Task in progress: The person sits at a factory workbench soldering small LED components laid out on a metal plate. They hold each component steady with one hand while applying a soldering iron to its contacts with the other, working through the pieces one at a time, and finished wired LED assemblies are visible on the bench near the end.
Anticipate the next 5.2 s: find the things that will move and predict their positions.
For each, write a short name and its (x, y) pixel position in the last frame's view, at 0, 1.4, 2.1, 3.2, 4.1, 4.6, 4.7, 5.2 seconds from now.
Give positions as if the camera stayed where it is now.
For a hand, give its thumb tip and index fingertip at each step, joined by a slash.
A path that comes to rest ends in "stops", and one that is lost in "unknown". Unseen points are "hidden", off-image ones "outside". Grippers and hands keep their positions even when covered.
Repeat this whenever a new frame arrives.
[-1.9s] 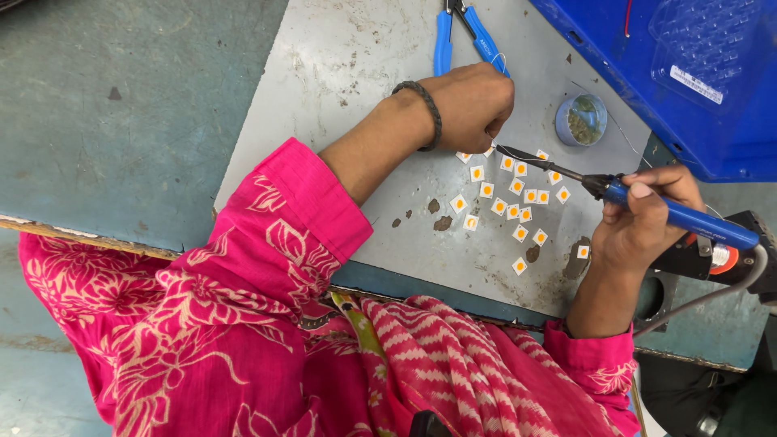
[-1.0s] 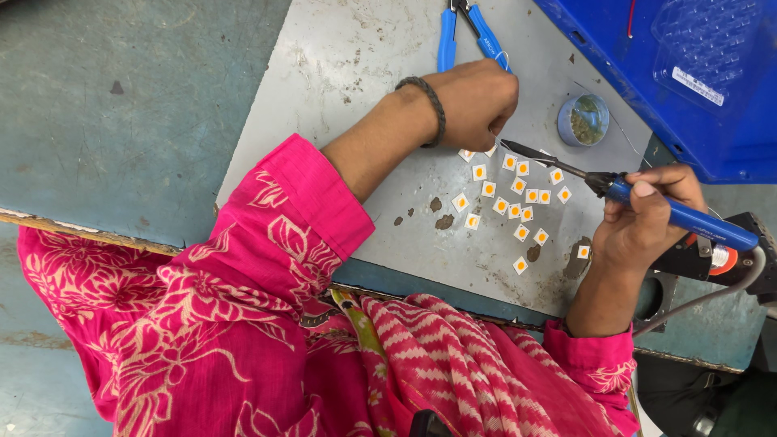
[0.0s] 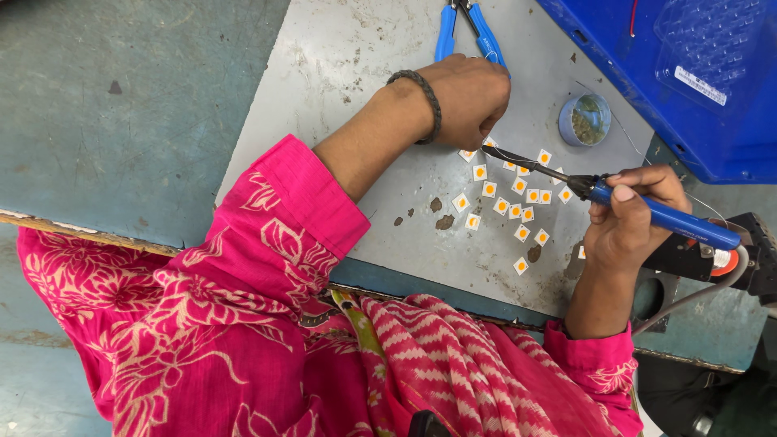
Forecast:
blue-handled soldering iron: (606, 193) (605, 198) (615, 200) (663, 208) (659, 165) (663, 174) (664, 184) (642, 203)
thin solder wire: (498, 136) hidden (505, 108) (437, 88) (475, 55) (495, 127) (488, 140) (485, 157)
left hand: (466, 135)/(468, 134) (470, 132)/(475, 129) (470, 121)/(474, 119) (477, 83)/(487, 91) (474, 57)/(470, 55) (479, 133)/(475, 129) (475, 142)/(466, 140) (462, 156)/(460, 149)
right hand: (628, 190)/(620, 188) (627, 195)/(622, 194) (641, 196)/(632, 195) (706, 212)/(697, 205) (700, 152)/(675, 167) (703, 166)/(681, 177) (713, 176)/(694, 188) (702, 198)/(684, 209)

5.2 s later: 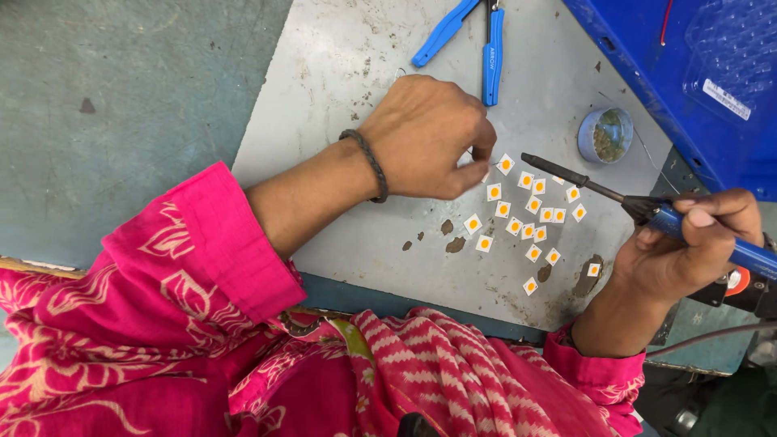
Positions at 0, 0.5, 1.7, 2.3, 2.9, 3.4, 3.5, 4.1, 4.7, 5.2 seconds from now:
blue-handled soldering iron: (651, 214) (633, 212) (622, 221) (607, 219) (615, 221) (612, 226) (638, 224) (611, 224) (641, 224) (644, 219)
thin solder wire: (493, 166) (485, 171) (476, 177) (472, 175) hidden hidden hidden hidden hidden (495, 183)
left hand: (468, 164)/(466, 156) (458, 166)/(455, 162) (452, 168)/(452, 166) (446, 164)/(444, 164) (465, 172)/(455, 164) (459, 181)/(446, 172) (461, 184)/(452, 173) (459, 194)/(453, 184) (465, 193)/(460, 184) (478, 181)/(476, 181)
right hand: (715, 213)/(694, 222) (690, 210)/(677, 218) (680, 220)/(663, 227) (655, 217)/(648, 220) (668, 222)/(656, 226) (659, 233)/(654, 224) (689, 234)/(680, 228) (644, 230)/(644, 224) (700, 245)/(683, 234) (694, 225)/(679, 233)

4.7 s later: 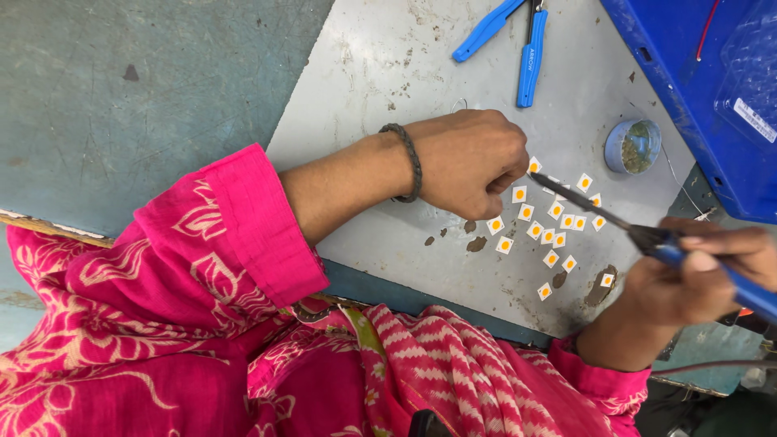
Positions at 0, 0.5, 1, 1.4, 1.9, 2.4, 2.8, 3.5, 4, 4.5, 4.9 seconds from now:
blue-handled soldering iron: (658, 244) (660, 239) (650, 239) (657, 249) (644, 247) (675, 256) (654, 253) (680, 264) (664, 250) (675, 251) (667, 257)
left hand: (484, 198)/(480, 189) (498, 187)/(495, 187) (503, 184)/(498, 184) (496, 200)/(491, 195) (493, 194)/(493, 189) (509, 201)/(505, 190) (502, 210)/(504, 202) (514, 223)/(516, 213) (511, 217)/(512, 209) (511, 217)/(512, 202) (495, 205)/(490, 199)
right hand: (718, 270)/(700, 257) (712, 250)/(695, 256) (698, 245)/(688, 247) (722, 257)/(695, 265) (698, 251)/(679, 251) (737, 268)/(715, 274) (712, 263)/(694, 269) (732, 276)/(730, 270) (711, 262)/(697, 266) (727, 261)/(713, 266) (730, 266)/(710, 274)

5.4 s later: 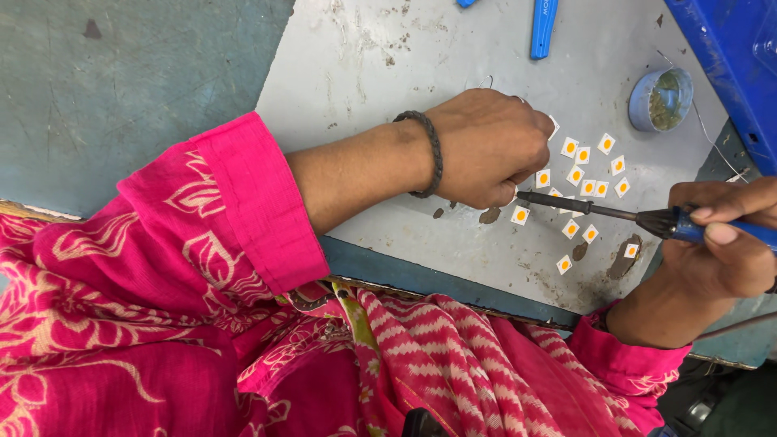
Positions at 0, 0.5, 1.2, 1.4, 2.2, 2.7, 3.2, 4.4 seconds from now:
blue-handled soldering iron: (667, 223) (665, 219) (682, 234) (668, 232) (688, 219) (658, 219) (652, 225) (650, 233)
thin solder wire: (516, 189) (515, 191) hidden hidden hidden hidden (500, 192) hidden
left hand: (499, 181)/(496, 181) (501, 177)/(494, 175) (487, 172)/(483, 167) (487, 173)/(483, 171) (493, 192)/(489, 184) (481, 183)/(480, 179) (481, 180)/(480, 176) (487, 182)/(486, 174)
right hand: (721, 228)/(722, 218) (726, 226)/(716, 226) (739, 243)/(723, 242) (724, 248)/(718, 235) (755, 223)/(735, 231) (724, 223)/(707, 233) (716, 227)/(695, 234) (706, 243)/(693, 249)

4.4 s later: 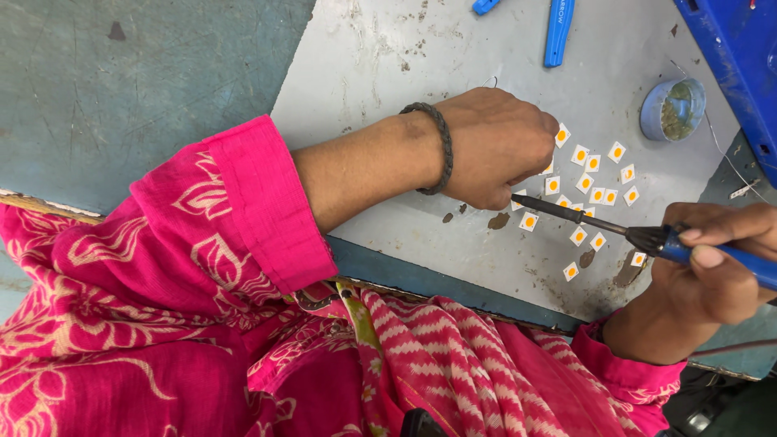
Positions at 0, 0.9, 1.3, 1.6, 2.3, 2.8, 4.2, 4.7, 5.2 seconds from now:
blue-handled soldering iron: (657, 240) (698, 267) (742, 278) (672, 285) (660, 273) (684, 286) (752, 263) (751, 261) (695, 287)
left hand: (494, 186)/(493, 178) (518, 211)/(518, 200) (529, 208)/(541, 197) (510, 206)/(517, 197) (509, 212)/(520, 196) (511, 209)/(515, 197) (544, 163)/(539, 156) (572, 163)/(591, 143) (532, 215)/(549, 197)
right hand: (713, 252)/(700, 258) (760, 280)/(737, 276) (776, 332)/(764, 291) (738, 333)/(707, 293) (735, 289)/(699, 283) (769, 311)/(729, 299) outside/(775, 287) outside outside/(735, 302)

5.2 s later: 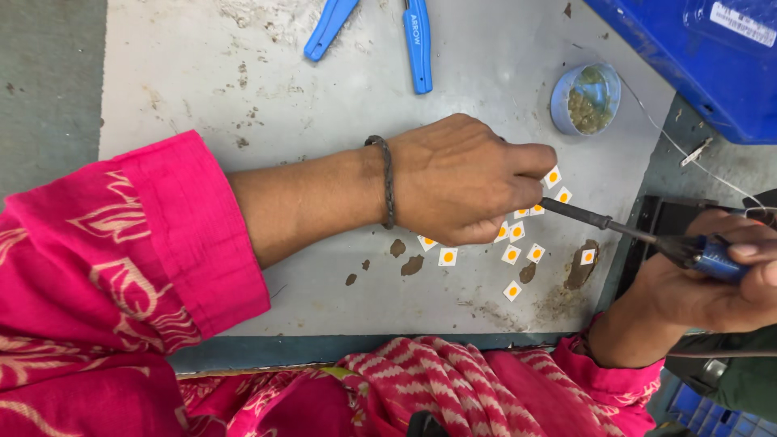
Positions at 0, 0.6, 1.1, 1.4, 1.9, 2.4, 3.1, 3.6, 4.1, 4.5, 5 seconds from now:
blue-handled soldering iron: (688, 251) (671, 236) (665, 234) (678, 244) (667, 244) (687, 240) (657, 236) (678, 249) (660, 247) (704, 247) (691, 237)
left hand: (491, 219)/(506, 196) (476, 201)/(479, 185) (482, 199)/(487, 185) (488, 216)/(494, 205) (487, 214)/(488, 204) (485, 211)/(484, 200) (476, 208)/(470, 196) (483, 221)/(479, 211) (479, 219)/(483, 211) (500, 220)/(507, 205) (510, 227)/(507, 223)
right hand: outside/(733, 261) (756, 254)/(721, 243) (753, 259)/(713, 245) (759, 265)/(723, 246) (746, 259)/(712, 243) (770, 266)/(727, 240) (740, 250)/(700, 237) (762, 270)/(728, 245) (742, 264)/(707, 245) outside/(734, 250) (774, 269)/(731, 232)

